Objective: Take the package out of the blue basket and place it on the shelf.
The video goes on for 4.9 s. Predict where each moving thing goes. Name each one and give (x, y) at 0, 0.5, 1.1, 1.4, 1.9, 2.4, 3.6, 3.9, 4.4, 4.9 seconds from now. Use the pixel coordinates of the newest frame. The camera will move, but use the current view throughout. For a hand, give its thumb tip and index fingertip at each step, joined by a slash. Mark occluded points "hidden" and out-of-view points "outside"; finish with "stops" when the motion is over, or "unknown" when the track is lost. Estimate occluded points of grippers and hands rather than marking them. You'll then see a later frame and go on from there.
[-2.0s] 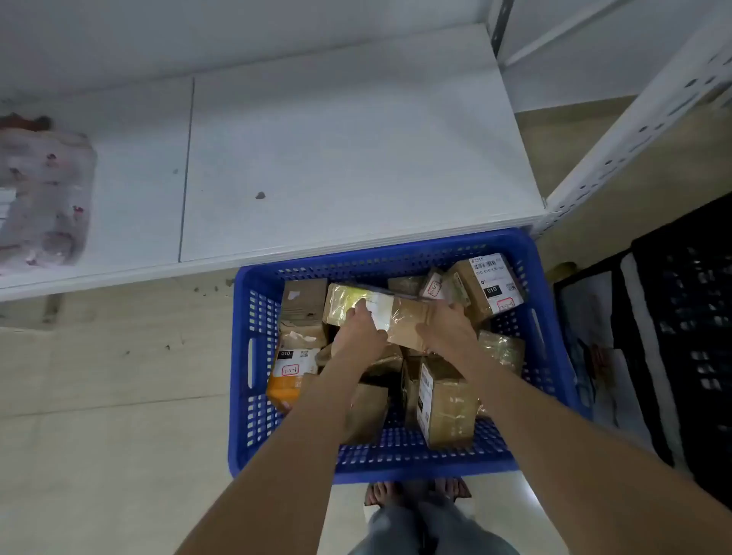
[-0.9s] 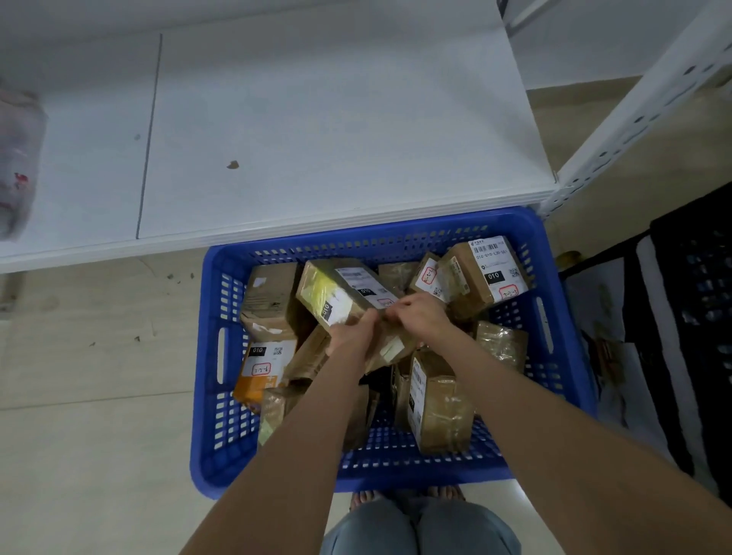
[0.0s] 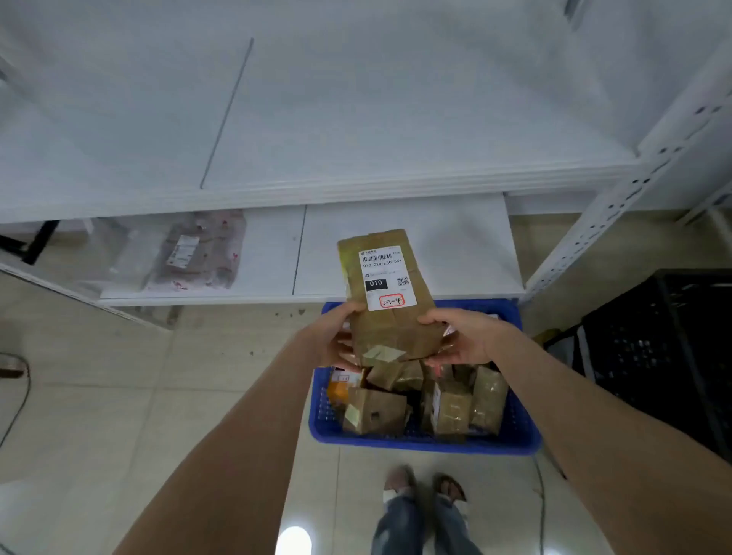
tall brown taped package: (387, 295) (352, 233) (224, 73) outside hidden hidden hidden hidden hidden hidden
left hand: (371, 308)/(366, 323) (322, 269)/(319, 275) (121, 158)/(154, 160) outside unknown
right hand: (415, 325)/(420, 320) (402, 308)/(399, 290) (310, 230)/(320, 191) (118, 150)/(163, 95) unknown

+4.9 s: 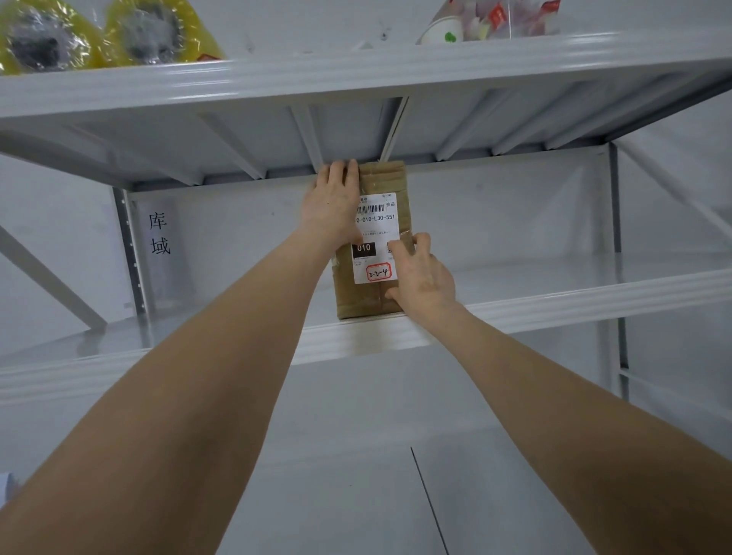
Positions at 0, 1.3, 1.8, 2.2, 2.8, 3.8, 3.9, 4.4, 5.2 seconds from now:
tall brown taped package: (373, 240) (353, 239) (415, 257) stops
left hand: (361, 239)/(348, 156) (362, 256)/(365, 214) (470, 367)/(483, 332) outside/(662, 532) outside outside outside outside outside
right hand: (391, 289)/(395, 245) (395, 289)/(396, 249) (512, 384)/(502, 344) outside outside outside outside outside outside

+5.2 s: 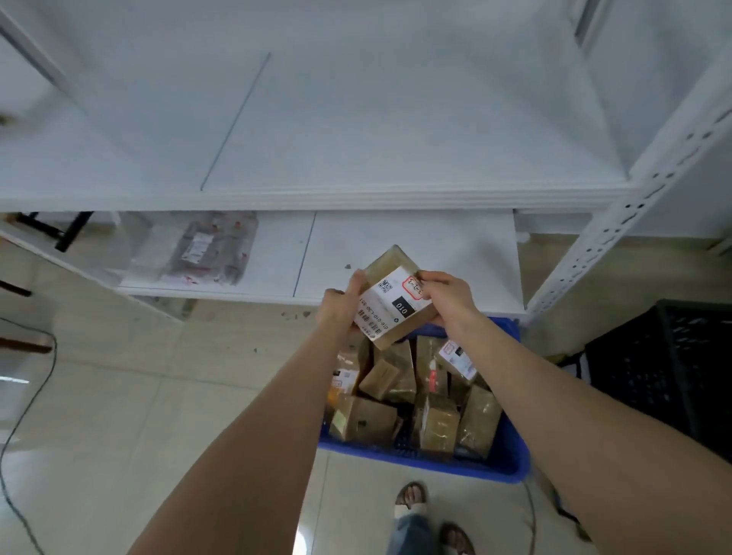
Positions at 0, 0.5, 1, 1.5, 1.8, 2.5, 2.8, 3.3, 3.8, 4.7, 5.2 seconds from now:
squarish brown labeled box: (393, 298) (347, 251) (223, 178) outside outside hidden hidden hidden hidden hidden hidden
left hand: (360, 269)/(356, 300) (312, 201)/(303, 200) (213, 155)/(169, 159) (27, 40)/(40, 34) outside outside unknown
right hand: (422, 295)/(413, 276) (393, 180)/(377, 238) (345, 150)/(289, 198) (177, 127)/(149, 123) outside/(80, 37) outside outside unknown

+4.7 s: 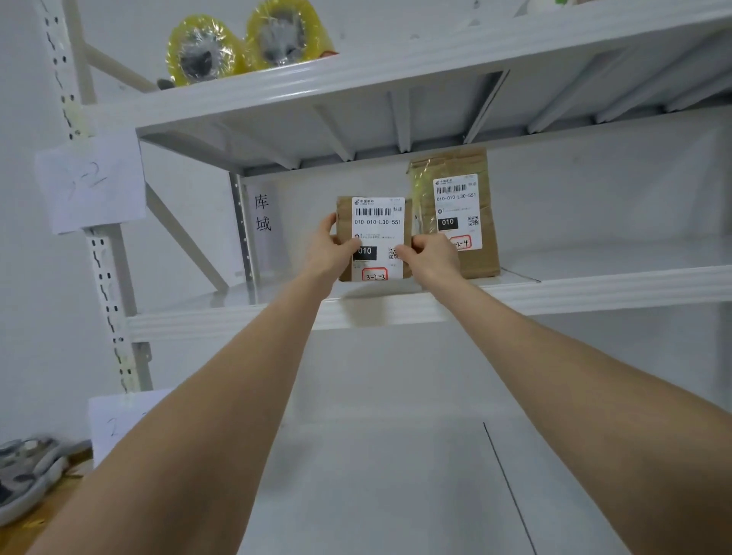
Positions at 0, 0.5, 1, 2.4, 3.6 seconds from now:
squarish brown labeled box: (375, 238) (367, 257) (362, 257) (362, 255) (378, 260)
left hand: (358, 241)/(339, 216) (357, 261)/(334, 226) (364, 252)/(361, 211) (351, 254)/(354, 211) (586, 406)/(593, 364)
right hand: (398, 245)/(397, 255) (392, 265)/(411, 245) (382, 256)/(376, 208) (385, 259)/(376, 212) (645, 418)/(636, 363)

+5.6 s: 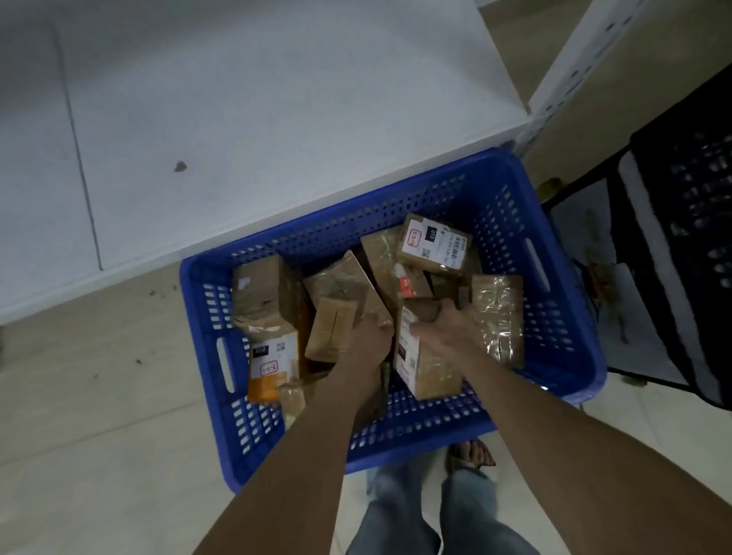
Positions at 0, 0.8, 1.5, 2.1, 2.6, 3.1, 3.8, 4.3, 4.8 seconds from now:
medium brown taped box: (427, 351) (179, 122) hidden hidden hidden hidden hidden hidden hidden
left hand: (387, 329)/(377, 323) (3, 131)/(163, 265) unknown
right hand: (405, 326)/(439, 308) (283, 28)/(355, 86) unknown

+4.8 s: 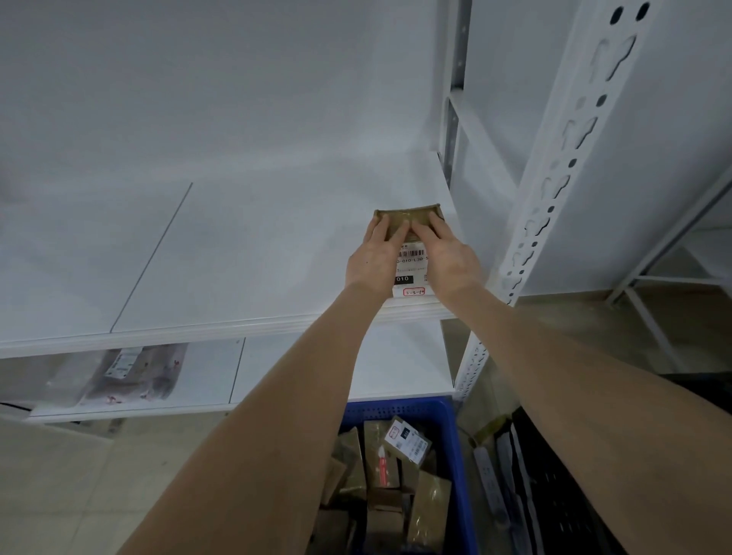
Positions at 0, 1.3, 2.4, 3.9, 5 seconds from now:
medium brown taped box: (408, 251) (399, 218) hidden hidden (386, 254)
small brown labeled box: (406, 441) (406, 441) (406, 441) (323, 434) (298, 370)
left hand: (389, 263)/(403, 214) (350, 256)/(356, 206) (336, 468)/(338, 445) (297, 416)/(296, 425) (255, 387)/(259, 373)
right hand: (432, 258)/(416, 218) (404, 249)/(395, 194) (358, 466)/(373, 433) (328, 454)/(337, 404) (309, 431)/(308, 406)

